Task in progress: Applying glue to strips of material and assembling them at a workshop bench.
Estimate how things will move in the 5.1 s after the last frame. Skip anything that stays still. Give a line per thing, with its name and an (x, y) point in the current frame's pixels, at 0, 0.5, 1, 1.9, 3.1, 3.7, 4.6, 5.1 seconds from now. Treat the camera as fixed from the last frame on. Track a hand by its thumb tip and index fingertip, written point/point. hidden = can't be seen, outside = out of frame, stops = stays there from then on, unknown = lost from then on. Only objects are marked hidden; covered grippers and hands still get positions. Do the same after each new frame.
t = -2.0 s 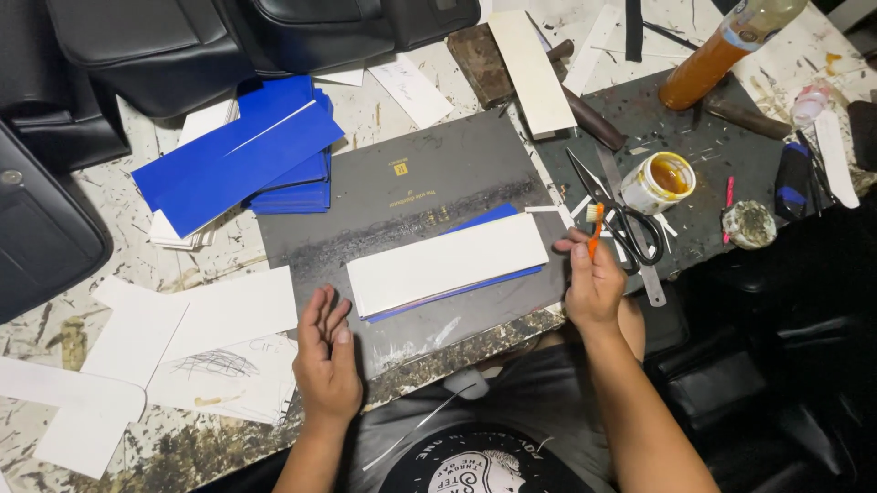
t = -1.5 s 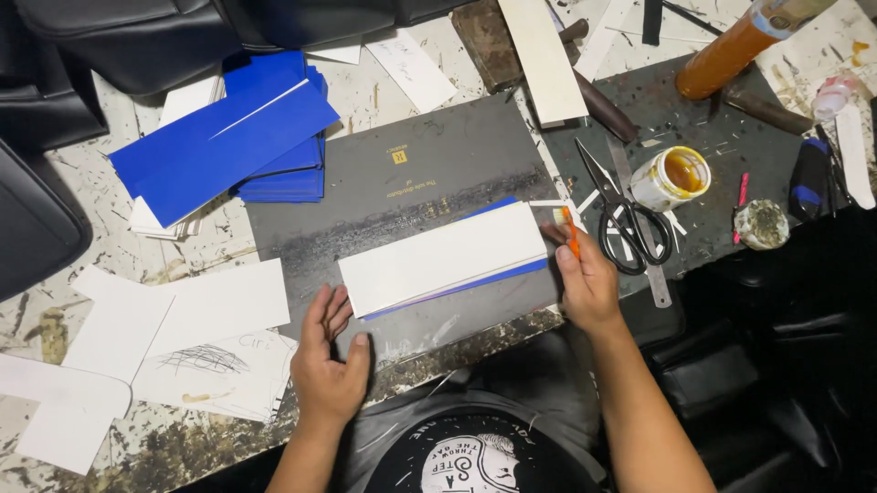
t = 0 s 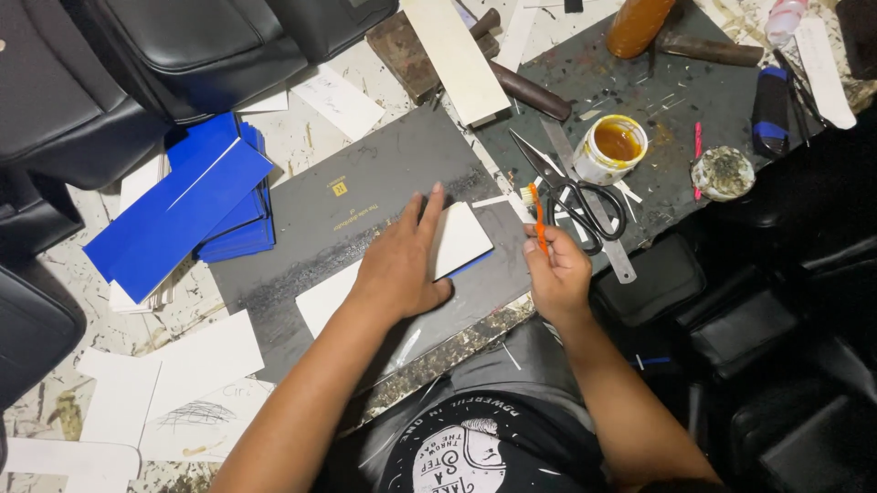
orange toothbrush: (539, 218) (489, 207) (458, 216) (628, 139) (475, 267) (490, 251) (353, 334) (375, 317)
single white strip: (395, 273) (397, 279) (394, 285) (385, 288) stops
left hand: (445, 284)/(432, 184) (359, 376)/(292, 283) (355, 364)/(307, 301) (360, 367)/(296, 296) (309, 344)/(302, 312) (311, 345)/(304, 314) (288, 352)/(304, 307) (286, 354)/(302, 308)
right hand: (530, 242)/(527, 229) (491, 279)/(487, 178) (479, 279)/(455, 187) (658, 155)/(658, 151) (505, 289)/(503, 271) (501, 286)/(501, 283) (373, 357)/(369, 349) (395, 345)/(391, 335)

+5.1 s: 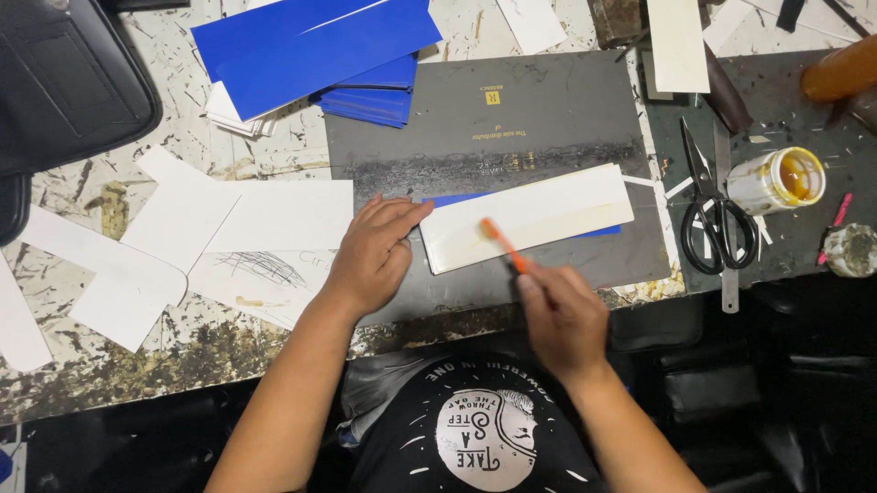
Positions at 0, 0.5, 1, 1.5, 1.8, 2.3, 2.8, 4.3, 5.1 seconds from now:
orange toothbrush: (506, 246) (486, 230) (445, 237) (533, 220) (469, 248) (580, 223) (603, 243) (647, 203) (600, 227)
left hand: (399, 245)/(433, 206) (405, 250)/(425, 192) (402, 250)/(410, 178) (442, 280)/(424, 195) (449, 287)/(431, 214) (446, 288)/(430, 217) stops
right hand: (518, 282)/(515, 271) (502, 263)/(497, 247) (477, 266)/(469, 254) (543, 258)/(541, 238) (498, 272)/(492, 260) (581, 261)/(581, 246) (620, 279)/(619, 265) (657, 238)/(658, 221) (604, 250)/(602, 236)

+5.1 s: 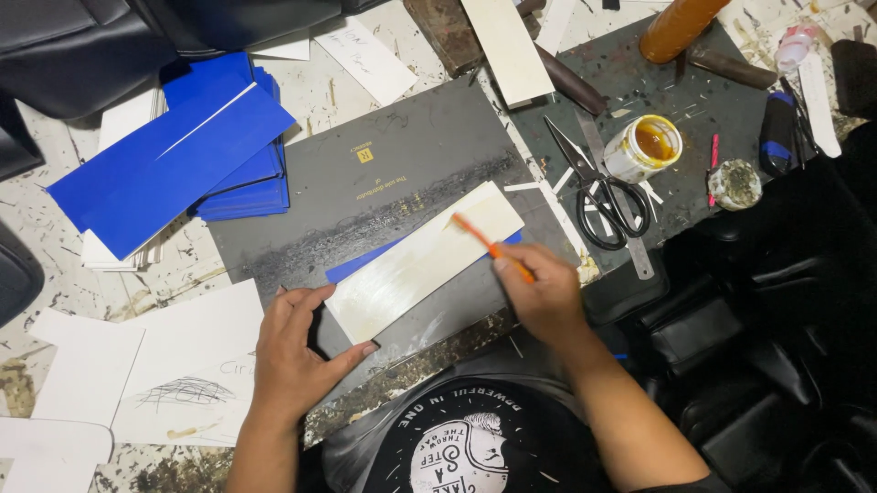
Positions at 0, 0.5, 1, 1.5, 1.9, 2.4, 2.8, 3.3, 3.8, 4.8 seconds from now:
orange toothbrush: (491, 246) (510, 207) (487, 221) (396, 284) (539, 210) (545, 223) (528, 201) (549, 231) (482, 264) (562, 238)
right hand: (500, 267)/(496, 253) (527, 238)/(525, 224) (504, 255)/(500, 239) (440, 303)/(426, 286) (546, 238)/(549, 220) (550, 247)/(551, 231) (539, 229)/(539, 212) (568, 257)/(570, 240) (514, 285)/(501, 273) (561, 262)/(563, 244)

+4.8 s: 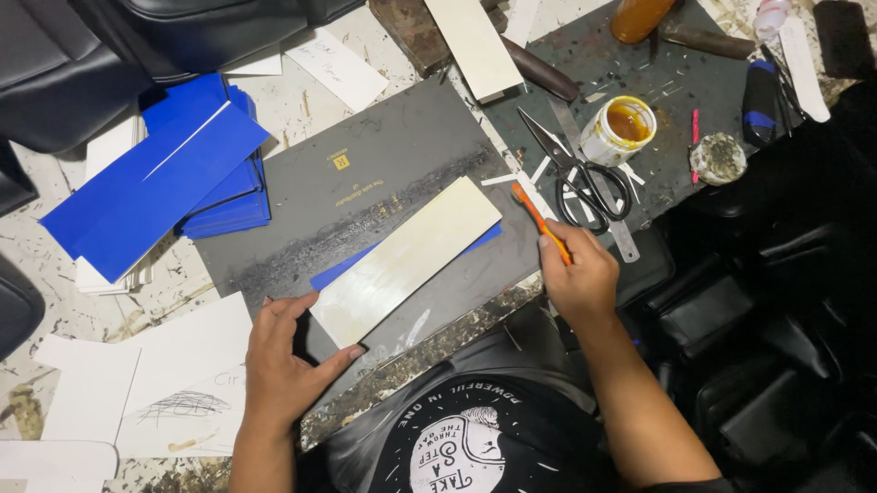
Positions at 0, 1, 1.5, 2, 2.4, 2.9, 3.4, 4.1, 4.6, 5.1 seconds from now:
orange toothbrush: (540, 222) (508, 243) (548, 209) (516, 188) (537, 179) (576, 199) (574, 201) (570, 201) (571, 198) (577, 201)
single white strip: (406, 262) (406, 262) (406, 262) (406, 262) (406, 262) (402, 259) (403, 257) (410, 256) (424, 191) (342, 130)
left hand: (360, 354)/(316, 296) (431, 314)/(434, 252) (337, 358)/(303, 300) (352, 371)/(302, 300) (403, 305)/(352, 234) (478, 246)/(454, 186) (476, 246)/(454, 188) (482, 240)/(455, 182) (454, 194)/(416, 148) (316, 57)/outside
right hand: (542, 246)/(542, 227) (517, 281)/(514, 260) (519, 242)/(535, 210) (504, 222)/(498, 214) (518, 211)/(512, 205) (567, 195)/(554, 202) (568, 193)/(555, 201) (566, 194)/(552, 199) (564, 192)/(551, 197) (564, 204)/(555, 204)

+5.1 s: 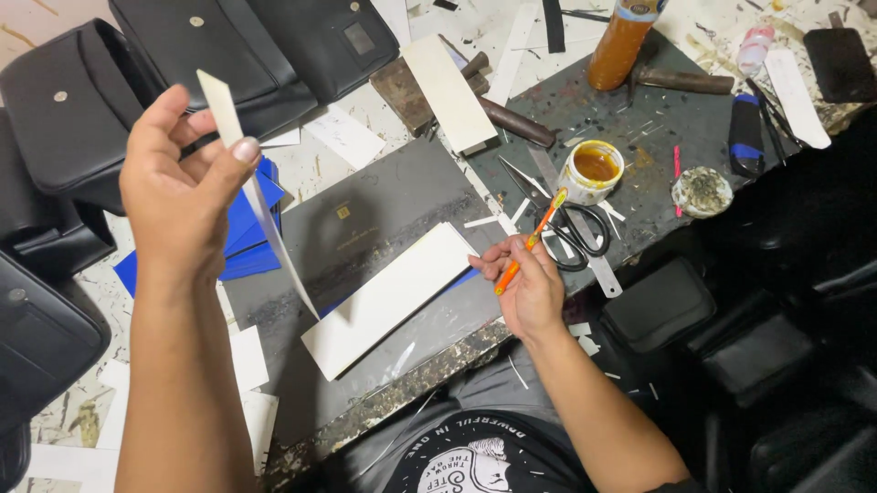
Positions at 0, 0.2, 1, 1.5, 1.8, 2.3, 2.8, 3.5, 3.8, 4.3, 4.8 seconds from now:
orange toothbrush: (530, 241) (540, 246) (537, 293) (542, 296) (550, 287) (552, 284) (552, 254) (539, 239) (535, 234) (514, 254) (501, 265)
single white strip: (260, 205) (339, 192) (507, 61) (488, 80) (499, 76) (500, 68) stops
left hand: (245, 152)/(187, 95) (315, 109)/(273, 69) outside/(429, 16) (463, 12)/(425, 49) (436, 42)/(428, 24) (433, 44)/(422, 18) (311, 200)/(298, 168) (308, 406)/(312, 382) (324, 405)/(321, 376) (338, 391)/(315, 371) (319, 395)/(302, 381)
right hand: (518, 245)/(509, 245) (528, 251)/(517, 251) (518, 304)/(507, 304) (520, 310)/(512, 307) (530, 298)/(518, 299) (533, 294)/(522, 294) (531, 273)/(519, 261) (521, 258)/(512, 248) (513, 261)/(511, 248) (497, 274)/(502, 256) (493, 285)/(492, 263)

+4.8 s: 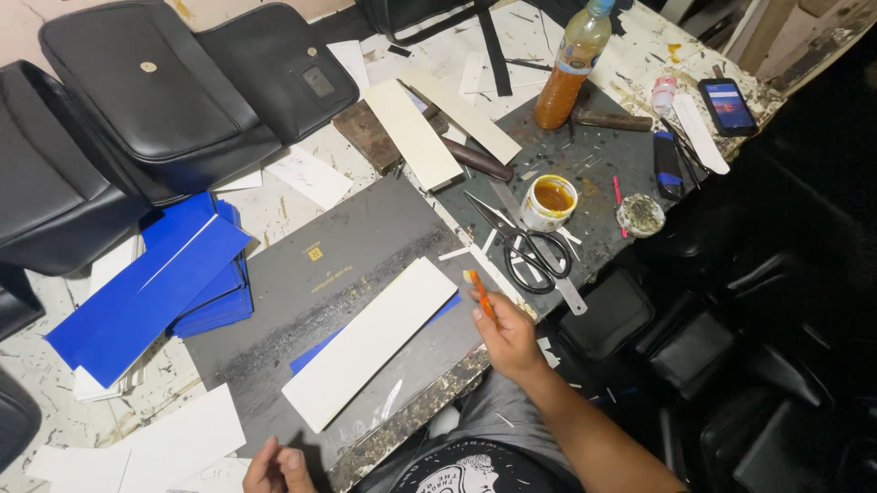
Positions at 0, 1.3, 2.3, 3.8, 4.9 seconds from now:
orange toothbrush: (482, 296) (432, 272) (631, 142) (703, 62) (571, 195)
plastic bottle of amber glue: (571, 64) (571, 64) (571, 64) (649, 107) (663, 110)
left hand: (293, 458)/(270, 446) (339, 433)/(281, 366) (325, 437)/(250, 398) (337, 433)/(267, 399) (339, 432)/(281, 388)
right hand: (477, 316)/(473, 295) (450, 324)/(419, 251) (642, 176)/(649, 158) (652, 98)/(678, 64) (602, 203)/(604, 199)

